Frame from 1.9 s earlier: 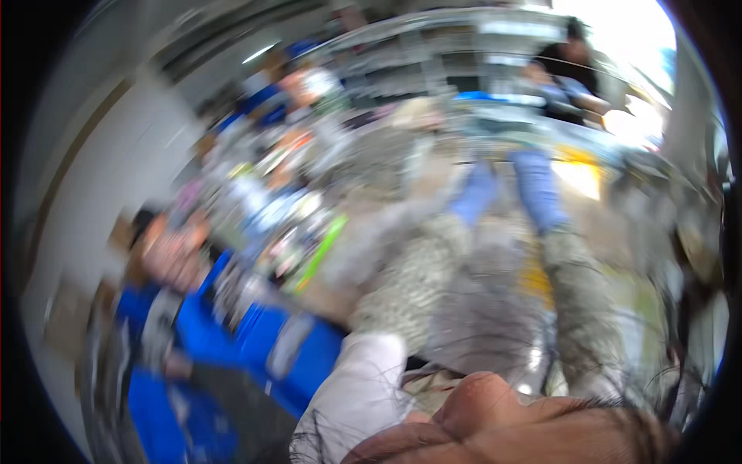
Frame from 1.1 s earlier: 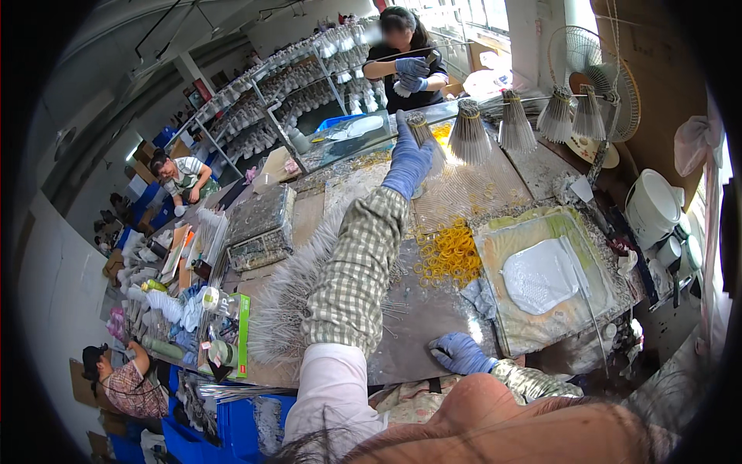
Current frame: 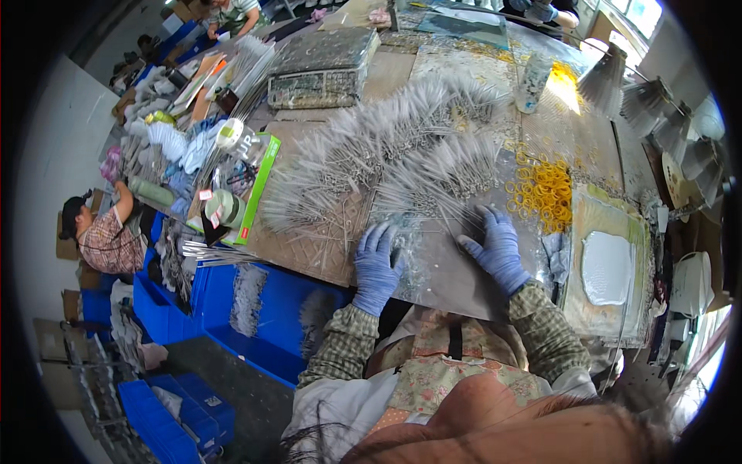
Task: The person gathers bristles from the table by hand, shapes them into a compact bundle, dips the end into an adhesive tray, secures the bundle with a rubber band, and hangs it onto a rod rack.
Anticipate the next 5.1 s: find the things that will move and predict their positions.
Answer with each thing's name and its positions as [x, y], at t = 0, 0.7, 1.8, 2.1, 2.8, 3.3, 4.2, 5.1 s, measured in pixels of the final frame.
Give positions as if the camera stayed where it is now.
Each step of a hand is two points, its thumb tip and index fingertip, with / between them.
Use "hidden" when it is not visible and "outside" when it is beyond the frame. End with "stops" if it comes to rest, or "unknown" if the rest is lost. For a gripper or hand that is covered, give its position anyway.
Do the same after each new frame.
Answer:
loose bunch of grey wire-stemmed bristles: [417, 189] [417, 189] [420, 207] [429, 204] [439, 200] [435, 206] [434, 196] [424, 206]
left hand: [406, 256]/[395, 227] [422, 225]/[401, 187] [402, 205]/[386, 181] [405, 190]/[400, 185] [421, 210]/[412, 184] [429, 249]/[408, 193] [411, 220]/[440, 177] [414, 215]/[436, 200]
right hand: [469, 239]/[478, 218] [494, 237]/[494, 229] [433, 235]/[436, 201] [460, 213]/[467, 188] [475, 182]/[488, 163] [469, 187]/[485, 168] [454, 179]/[476, 160] [442, 186]/[476, 154]

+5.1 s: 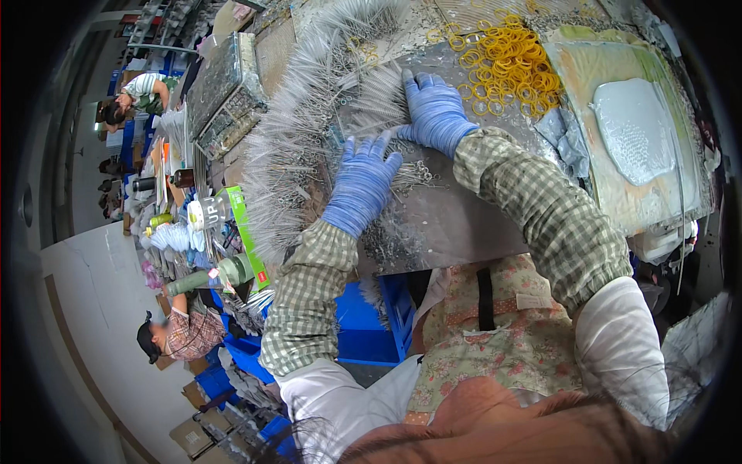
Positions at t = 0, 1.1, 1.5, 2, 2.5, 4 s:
loose bunch of grey wire-stemmed bristles: [385, 165] [411, 201] [428, 198] [469, 184] [494, 180] [446, 213]
left hand: [384, 177]/[395, 150] [420, 204]/[422, 194] [432, 206]/[433, 180] [497, 201]/[468, 142] [518, 185]/[491, 143] [445, 181]/[452, 156]
right hand: [395, 129]/[410, 71] [397, 141]/[388, 125] [473, 150]/[467, 134] [463, 220]/[462, 165] [487, 281]/[491, 159] [483, 214]/[473, 220]

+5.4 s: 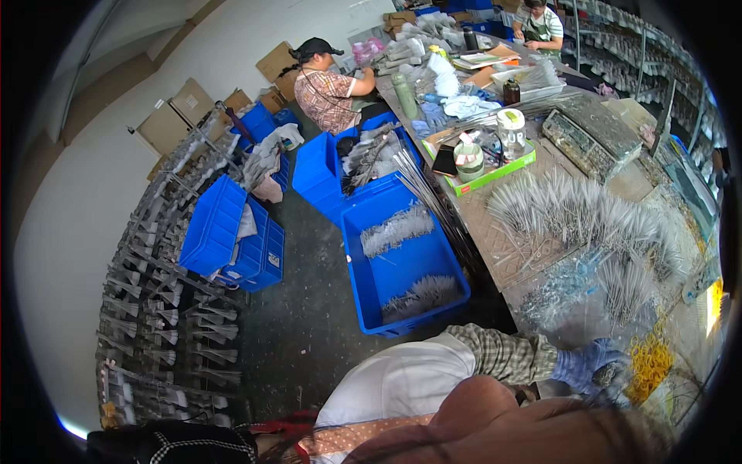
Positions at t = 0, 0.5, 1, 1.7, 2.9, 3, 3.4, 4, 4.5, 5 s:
loose bunch of grey wire-stemmed bristles: [610, 374] [595, 382] [585, 377] [572, 388] [588, 370] [588, 370] [590, 362] [587, 379] [594, 354] [594, 326]
left hand: [593, 393]/[625, 359] [590, 396]/[617, 366] [569, 395]/[610, 352] [562, 399]/[599, 368] [564, 387]/[583, 364] [566, 387]/[583, 365] [565, 370]/[583, 350] [577, 404]/[608, 372] [593, 373]/[604, 349] [601, 343]/[603, 337]
right hand: [592, 378]/[623, 359] [601, 380]/[658, 346] [562, 381]/[603, 367] [552, 393]/[594, 377] [569, 388]/[592, 373] [569, 385]/[590, 370] [579, 388]/[607, 372] [560, 378]/[602, 365] [566, 372]/[609, 365] [582, 366]/[605, 357]

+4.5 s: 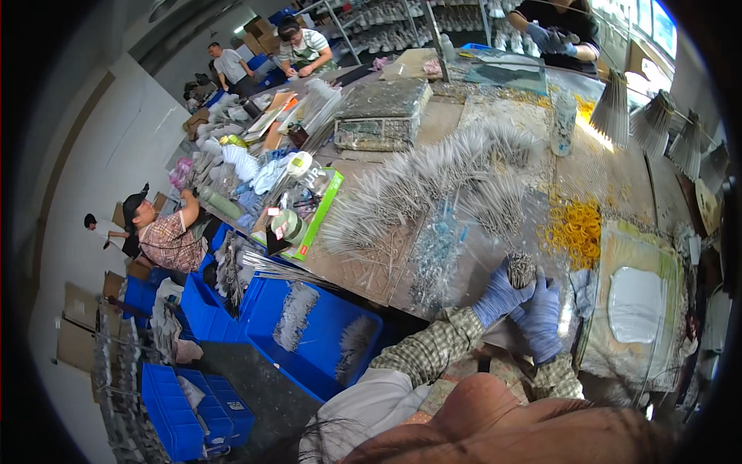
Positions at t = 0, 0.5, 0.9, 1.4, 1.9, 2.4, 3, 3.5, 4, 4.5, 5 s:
loose bunch of grey wire-stemmed bristles: [519, 271] [500, 252] [501, 246] [516, 270] [511, 302] [514, 305] [514, 307] [516, 306] [531, 291] [524, 289] [487, 266]
left hand: [533, 284]/[525, 259] [519, 258]/[515, 252] [521, 255]/[511, 240] [523, 288]/[524, 256] [503, 326]/[525, 291] [510, 330]/[516, 286] [507, 328]/[516, 287] [512, 324]/[517, 285] [528, 313]/[527, 278] [506, 314]/[514, 297] [493, 296]/[491, 268]
right hand: [508, 306]/[540, 267] [515, 291]/[529, 266] [523, 289]/[528, 273] [519, 295]/[532, 263] [504, 329]/[519, 291] [508, 331]/[524, 292] [507, 327]/[529, 287] [510, 326]/[536, 284] [523, 318]/[530, 280] [517, 315]/[528, 285] [540, 305]/[552, 275]

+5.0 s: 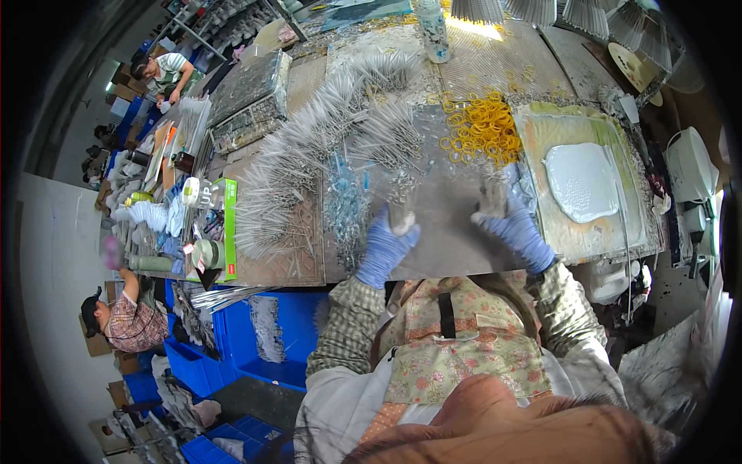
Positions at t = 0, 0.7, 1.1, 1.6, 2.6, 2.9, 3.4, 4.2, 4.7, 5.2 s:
loose bunch of grey wire-stemmed bristles: [401, 206] [448, 226] [455, 225] [443, 227] [453, 231] [452, 233] [452, 237] [446, 219] [456, 218] [452, 213]
left hand: [423, 232]/[408, 206] [473, 241]/[459, 196] [475, 244]/[450, 180] [470, 259]/[450, 194] [473, 257]/[450, 193] [466, 259]/[447, 204] [462, 261]/[446, 207] [448, 252]/[441, 223] [467, 257]/[444, 194] [470, 236]/[454, 194]
right hand: [474, 222]/[475, 186] [440, 250]/[445, 203] [444, 256]/[448, 193] [438, 256]/[442, 201] [445, 248]/[459, 191] [452, 257]/[456, 206] [452, 263]/[458, 204] [449, 244]/[448, 215] [438, 249]/[456, 182] [456, 264]/[449, 210]

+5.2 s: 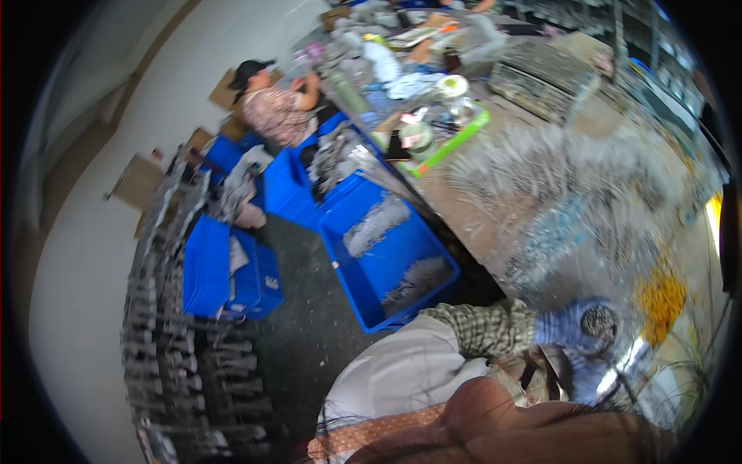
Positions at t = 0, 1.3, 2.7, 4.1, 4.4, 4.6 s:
loose bunch of grey wire-stemmed bristles: [598, 322] [599, 330] [611, 335] [591, 320] stops
left hand: [593, 351]/[614, 314] [588, 363]/[622, 308] [598, 354]/[621, 320] [576, 360]/[613, 310] [578, 357]/[607, 306] [582, 353]/[614, 310]
right hand: [561, 355]/[594, 317] [566, 340]/[600, 313] [571, 344]/[600, 324] [563, 350]/[599, 311] [565, 339]/[598, 312] [559, 356]/[594, 311]

